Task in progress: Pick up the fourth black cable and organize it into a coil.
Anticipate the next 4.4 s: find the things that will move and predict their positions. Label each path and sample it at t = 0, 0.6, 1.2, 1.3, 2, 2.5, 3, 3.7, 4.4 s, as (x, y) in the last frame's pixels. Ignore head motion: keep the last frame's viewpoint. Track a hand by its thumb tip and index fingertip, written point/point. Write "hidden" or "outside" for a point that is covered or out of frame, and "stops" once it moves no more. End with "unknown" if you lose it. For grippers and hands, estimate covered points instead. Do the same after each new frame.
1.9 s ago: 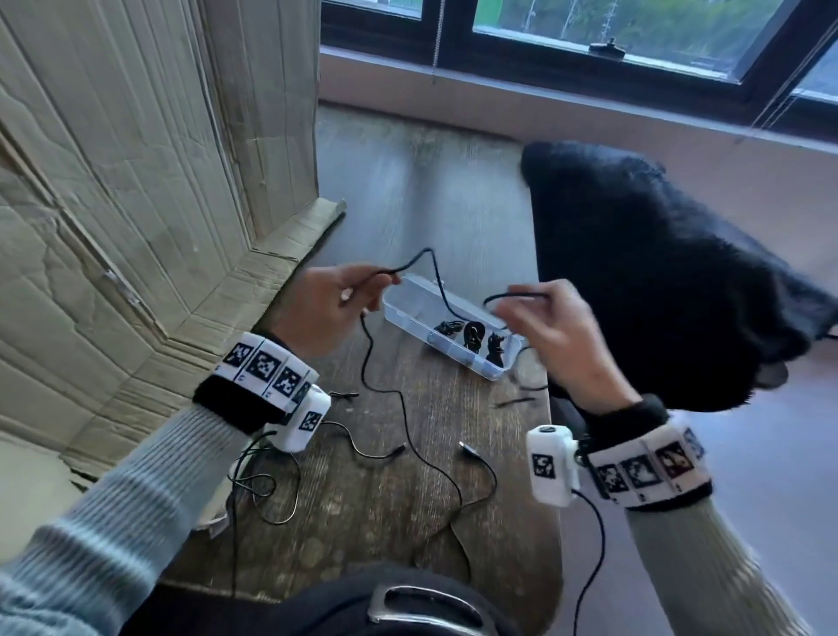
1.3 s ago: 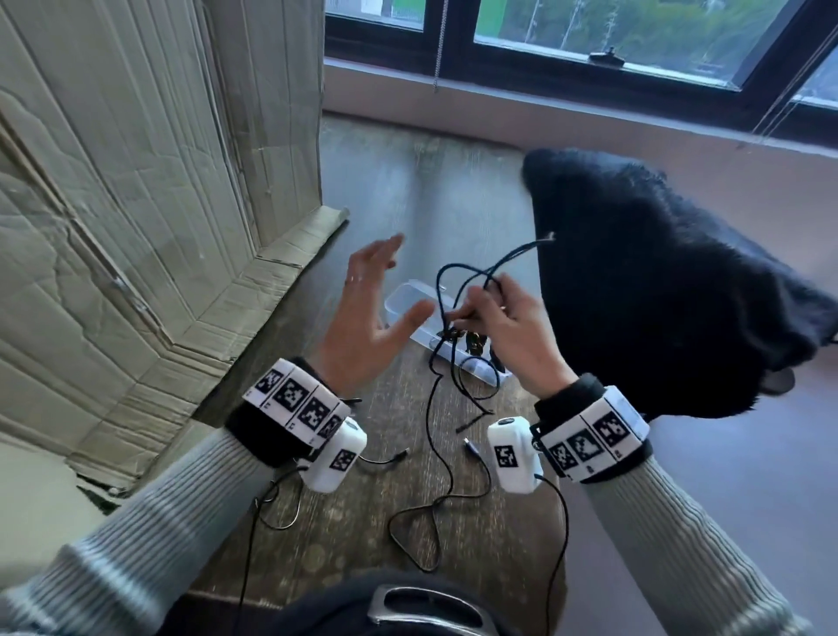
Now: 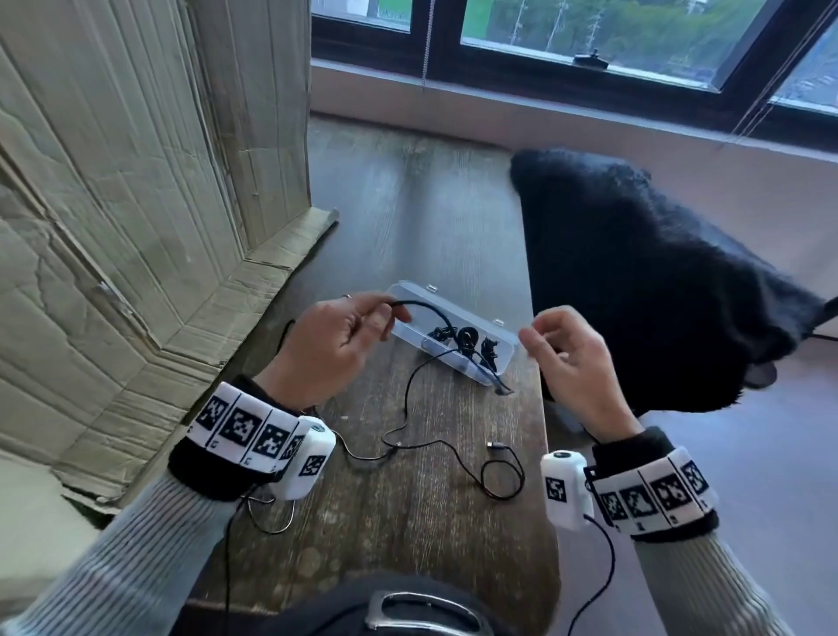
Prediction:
thick black cable: (439, 354) (496, 300) (481, 401) (427, 385) (491, 317) (436, 355) (421, 363) (399, 351) (380, 374)
left hand: (389, 307)/(410, 315) (391, 335)/(388, 348) (413, 355)/(415, 354) (434, 351)/(436, 350) (377, 335)/(386, 353) (365, 282)/(411, 275) (384, 326)/(396, 349) (398, 322)/(417, 334) (357, 304)/(372, 322)
right hand: (520, 329)/(524, 330) (600, 287)/(578, 315) (517, 340)/(504, 317) (456, 357)/(444, 340) (603, 305)/(581, 304) (484, 379)/(473, 395) (462, 359)/(454, 363) (438, 360)/(431, 352) (423, 388)/(418, 420)

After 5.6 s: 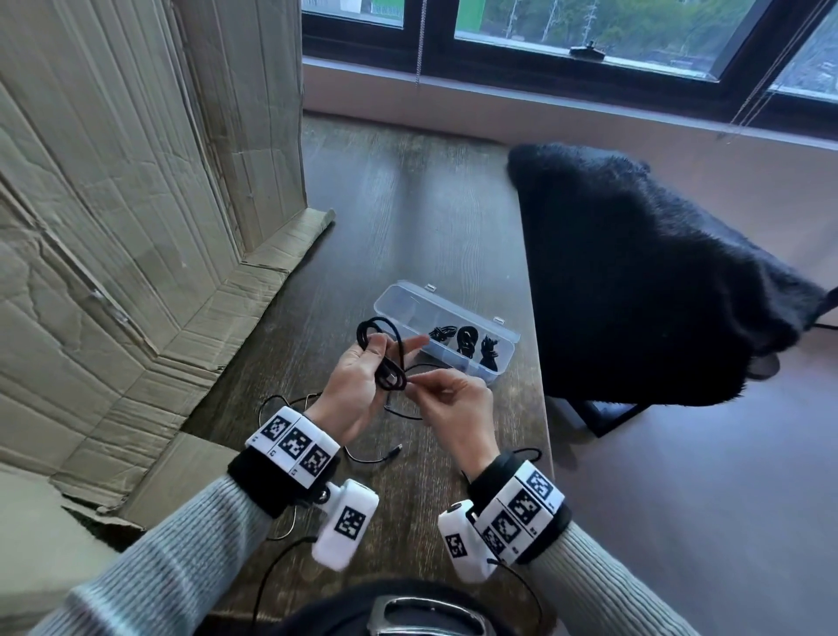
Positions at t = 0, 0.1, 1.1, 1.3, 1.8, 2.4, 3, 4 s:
thick black cable: (386, 361) (372, 357) (391, 387) (378, 368) (357, 367) (396, 392) (374, 349) (403, 379)
left hand: (382, 333)/(396, 344) (367, 327)/(379, 338) (413, 374)/(428, 397) (382, 344)/(389, 362) (362, 344)/(369, 343) (414, 403)/(407, 417) (374, 322)/(389, 331) (431, 384)/(416, 398)
right hand: (405, 385)/(408, 379) (397, 392)/(398, 395) (450, 366)/(448, 366) (429, 391)/(417, 389) (428, 388)/(436, 403) (432, 352)/(432, 354) (406, 382)/(392, 396) (435, 342)/(444, 351)

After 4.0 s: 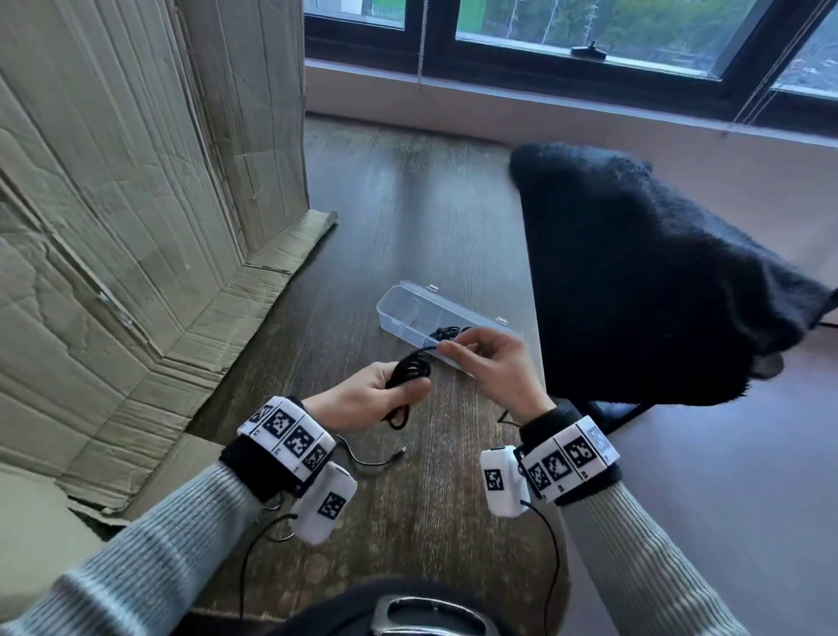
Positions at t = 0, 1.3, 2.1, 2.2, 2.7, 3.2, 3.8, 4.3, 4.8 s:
thick black cable: (407, 380) (423, 390) (421, 378) (420, 381) (378, 360) (383, 375) (417, 407) (423, 406) (430, 398)
left hand: (435, 384)/(420, 399) (445, 420)/(426, 409) (441, 382)/(431, 398) (436, 382)/(425, 398) (386, 342)/(392, 351) (397, 362)/(390, 381) (430, 416)/(428, 425) (429, 417)/(410, 351) (441, 408)/(407, 330)
right hand: (438, 343)/(447, 351) (438, 365)/(448, 370) (442, 350)/(434, 345) (441, 351)/(436, 348) (417, 408)/(402, 388) (435, 401)/(438, 409) (423, 384)/(420, 386) (419, 379)/(434, 404) (423, 368)/(436, 383)

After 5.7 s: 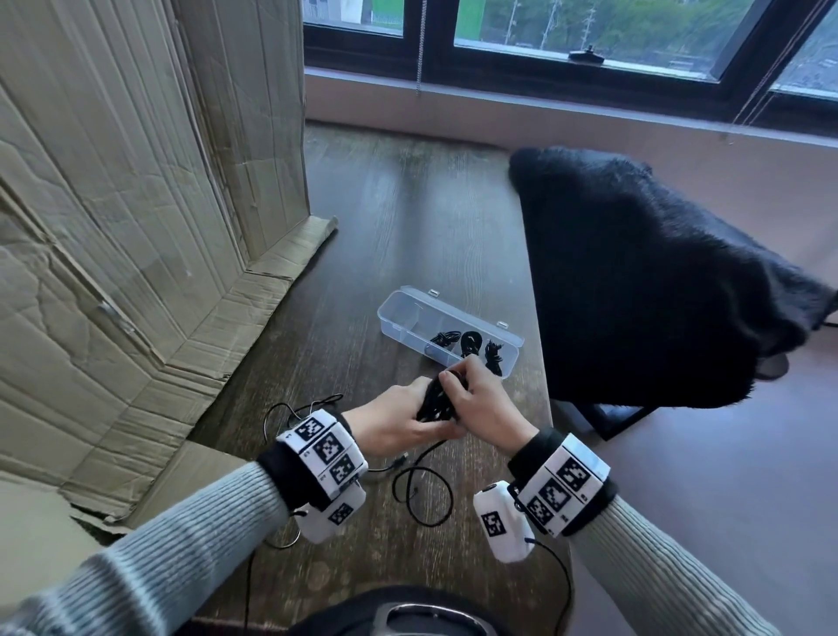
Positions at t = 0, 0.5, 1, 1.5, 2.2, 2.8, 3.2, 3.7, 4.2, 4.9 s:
thick black cable: (437, 400) (433, 376) (423, 386) (434, 398) (436, 402) (445, 378) (396, 346) (431, 379) (361, 330) (337, 316)
left hand: (459, 424)/(444, 401) (421, 410)/(443, 391) (448, 408)/(435, 407) (445, 419)/(429, 403) (428, 419)/(419, 415) (418, 388)/(420, 380) (366, 347)/(373, 341) (417, 395)/(421, 383) (375, 336)/(394, 328) (351, 316)/(359, 332)
right hand: (442, 370)/(446, 375) (450, 348)/(438, 363) (438, 368)/(435, 368) (438, 371)/(447, 392) (435, 377)/(443, 400) (443, 354)/(428, 352) (411, 392)/(419, 402) (432, 376)/(433, 389) (422, 397)/(406, 396) (478, 436)/(468, 438)

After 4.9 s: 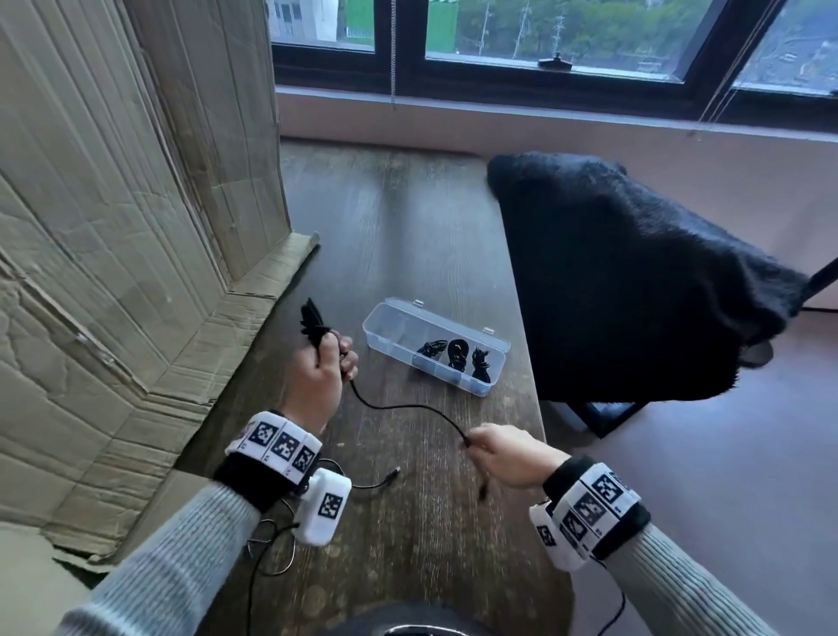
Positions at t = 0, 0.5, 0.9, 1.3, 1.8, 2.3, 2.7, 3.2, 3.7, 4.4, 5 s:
thick black cable: (318, 334) (366, 345) (401, 421) (417, 421) (400, 385) (416, 369) (404, 423) (388, 371) (378, 374) (376, 376) (374, 382)
left hand: (332, 334)/(341, 349) (378, 353)/(384, 366) (378, 429)/(378, 422) (401, 426)/(396, 421) (366, 394)/(372, 390) (403, 386)/(402, 378) (386, 420)/(393, 414) (390, 386)/(395, 390) (387, 387)/(392, 364) (381, 392)/(385, 361) (377, 393)/(389, 378)
right hand: (468, 445)/(457, 448) (401, 428)/(392, 441) (420, 414)/(417, 414) (423, 381)/(415, 379) (398, 428)/(398, 430) (424, 384)/(415, 381) (401, 409)/(407, 418) (422, 388)/(412, 384) (403, 391)/(390, 379) (399, 378)/(395, 371) (389, 373)/(390, 369)

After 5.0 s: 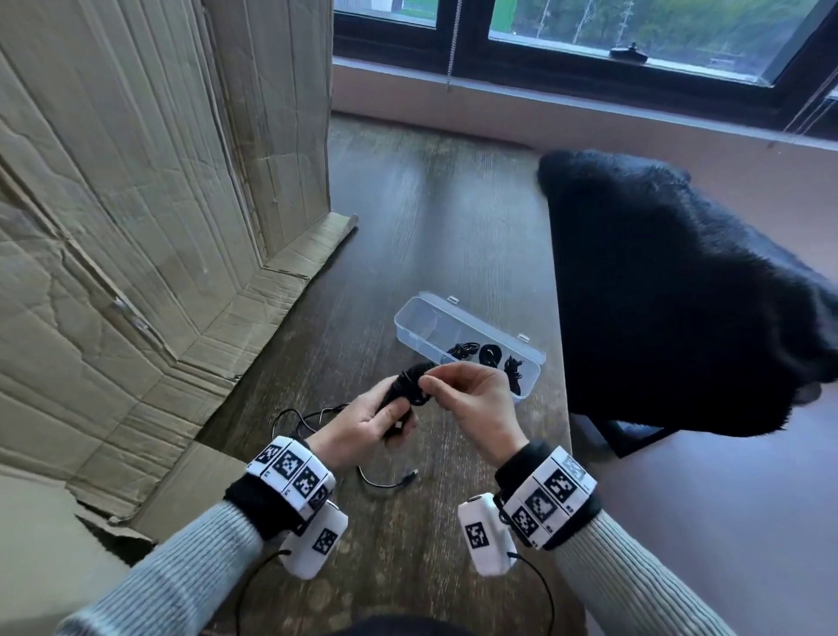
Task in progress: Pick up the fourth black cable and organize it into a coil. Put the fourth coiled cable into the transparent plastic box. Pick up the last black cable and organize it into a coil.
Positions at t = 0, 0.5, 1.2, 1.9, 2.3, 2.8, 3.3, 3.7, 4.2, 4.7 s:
thick black cable: (407, 389) (417, 384) (419, 398) (463, 325) (445, 325) (437, 332) stops
thin black cable: (304, 421) (304, 421) (304, 421) (304, 421) (304, 421) (304, 421) (304, 421) (309, 465) (378, 509) (442, 489)
left hand: (409, 400)/(422, 385) (418, 400)/(430, 379) (419, 411)/(426, 413) (315, 445)/(320, 431) (297, 481)/(302, 463) (298, 469)/(305, 456) (289, 482)/(296, 471) (329, 549)/(328, 495) (346, 471)/(344, 488) (364, 464)/(364, 460)
right hand: (423, 380)/(425, 376) (437, 374)/(438, 377) (437, 404)/(436, 369) (476, 314)/(473, 305) (455, 315)/(452, 307) (443, 322)/(449, 320) (396, 398)/(393, 401) (394, 493)/(399, 496) (568, 392)/(552, 392) (605, 395)/(605, 407)

